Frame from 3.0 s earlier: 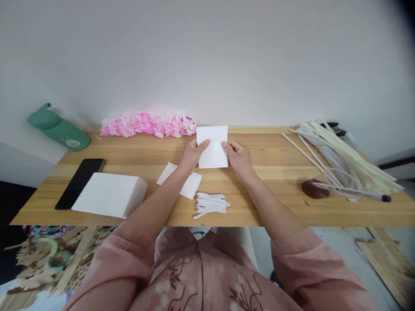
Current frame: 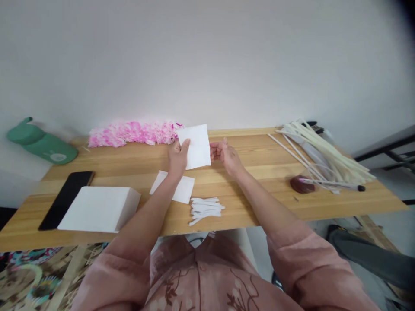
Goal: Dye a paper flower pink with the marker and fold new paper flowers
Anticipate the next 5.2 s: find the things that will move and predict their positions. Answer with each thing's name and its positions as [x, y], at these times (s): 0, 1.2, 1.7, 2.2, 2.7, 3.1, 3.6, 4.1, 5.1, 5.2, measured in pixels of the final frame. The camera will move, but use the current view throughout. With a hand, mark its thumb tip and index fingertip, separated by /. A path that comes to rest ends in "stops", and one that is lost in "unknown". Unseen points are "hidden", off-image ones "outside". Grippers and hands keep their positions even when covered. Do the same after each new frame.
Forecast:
white square tissue paper: [196, 146] [201, 150] [197, 146] [201, 150] [204, 147] [207, 153] stops
left hand: [189, 138]/[190, 142] [196, 141]/[196, 144] [190, 138]/[190, 141] [196, 141]/[196, 143] [201, 149]/[200, 144] [195, 150]/[197, 148] [194, 151]/[197, 150] [196, 147]/[198, 144] [192, 151]/[195, 150] [192, 152]/[195, 149]
right hand: [229, 136]/[209, 147] [224, 136]/[220, 142] [207, 150]/[208, 160] [209, 148]/[210, 153] [214, 146]/[212, 146] [218, 147]/[217, 147] [218, 148]/[217, 148] [215, 146]/[214, 145] [219, 149]/[216, 147] [219, 149]/[216, 148]

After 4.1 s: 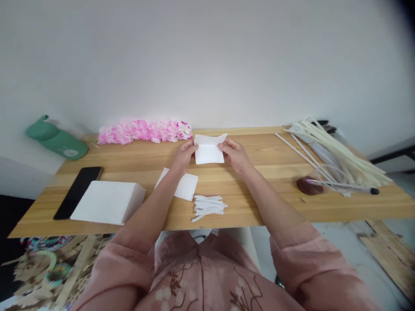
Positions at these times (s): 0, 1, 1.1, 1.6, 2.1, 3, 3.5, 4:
loose white tissue sheets: [182, 185] [182, 185] [182, 185] [182, 185] [182, 185] [182, 185] [182, 185] [166, 186]
left hand: [199, 146]/[202, 143] [196, 150]/[198, 148] [196, 151]/[198, 148] [195, 150]/[197, 148] [194, 150]/[197, 149] [199, 145]/[201, 142] [181, 171]/[186, 169] [134, 173]/[144, 173]

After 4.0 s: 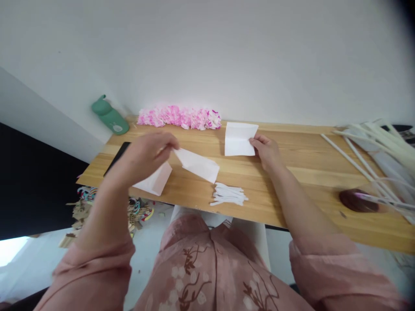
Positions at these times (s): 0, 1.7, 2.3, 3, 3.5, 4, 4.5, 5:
white square tissue paper: [241, 139] [236, 146] stops
loose white tissue sheets: [196, 164] [159, 159] [161, 154] [194, 141] [202, 147] [119, 110] [129, 176] [142, 172]
left hand: [171, 148]/[177, 150] [154, 139]/[159, 142] [157, 137]/[160, 136] [187, 129]/[185, 132] [197, 126]/[195, 129] [91, 88]/[92, 85] [119, 168]/[124, 163] [136, 166]/[138, 162]
right hand: [249, 140]/[250, 140] [255, 136]/[260, 123] [189, 153]/[190, 153] [212, 127]/[214, 117] [219, 129]/[222, 105] [241, 128]/[237, 120] [252, 131]/[248, 127] [252, 136]/[249, 133]

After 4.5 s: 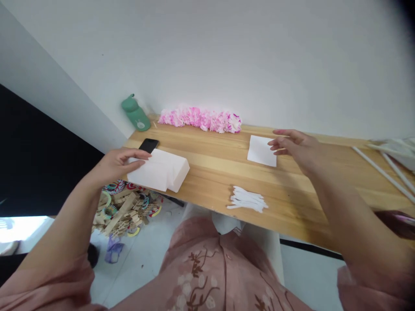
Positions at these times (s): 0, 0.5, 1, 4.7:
white square tissue paper: [262, 150] [262, 150] [262, 150] [283, 154]
loose white tissue sheets: [152, 170] [164, 168] stops
left hand: [145, 161]/[148, 157] [158, 162]/[160, 158] [154, 178]/[159, 173] [272, 157]/[276, 124]
right hand: [277, 137]/[273, 133] [276, 143]/[272, 139] [278, 145]/[274, 142] [284, 146]/[280, 147]

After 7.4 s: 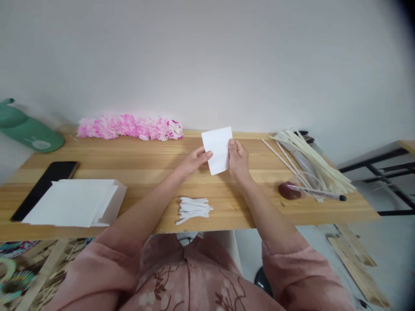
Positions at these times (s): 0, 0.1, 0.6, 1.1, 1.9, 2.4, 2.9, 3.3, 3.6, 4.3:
white square tissue paper: [218, 150] [217, 150] [213, 152] [209, 153] [199, 147] [206, 153] [207, 155] [208, 156] [201, 150] [200, 148]
left hand: [214, 152]/[218, 149] [212, 148]/[214, 149] [206, 144]/[205, 150] [204, 144]/[202, 150] [192, 136]/[190, 146] [199, 142]/[196, 151] [201, 143]/[196, 153] [202, 144]/[197, 154] [194, 139]/[192, 147] [196, 141]/[195, 143]
right hand: [232, 140]/[229, 150] [231, 141]/[228, 151] [233, 141]/[224, 150] [223, 144]/[222, 153] [207, 157]/[212, 166] [218, 146]/[215, 153] [222, 143]/[221, 154] [225, 142]/[223, 152] [219, 146]/[208, 155] [208, 157]/[211, 163]

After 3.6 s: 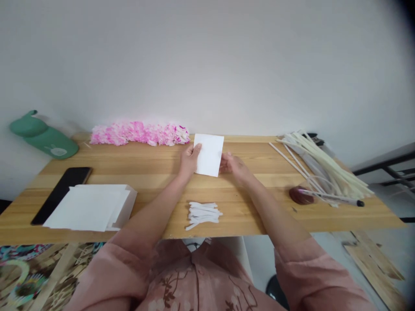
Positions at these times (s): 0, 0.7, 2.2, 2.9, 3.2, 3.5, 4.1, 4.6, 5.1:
white square tissue paper: [208, 155] [208, 153] [199, 143] [199, 145] [200, 145] [208, 151] [212, 154] stops
left hand: [201, 144]/[200, 152] [203, 146]/[203, 148] [193, 139]/[193, 140] [194, 140]/[194, 141] [195, 140]/[194, 142] [203, 145]/[202, 143] [207, 148]/[206, 147] stops
right hand: [227, 150]/[216, 159] [216, 161]/[218, 167] [214, 163]/[212, 168] [215, 163]/[214, 170] [216, 161]/[214, 168] [224, 151]/[218, 158] [222, 154]/[221, 159] [235, 145]/[226, 150] [237, 145]/[225, 151]

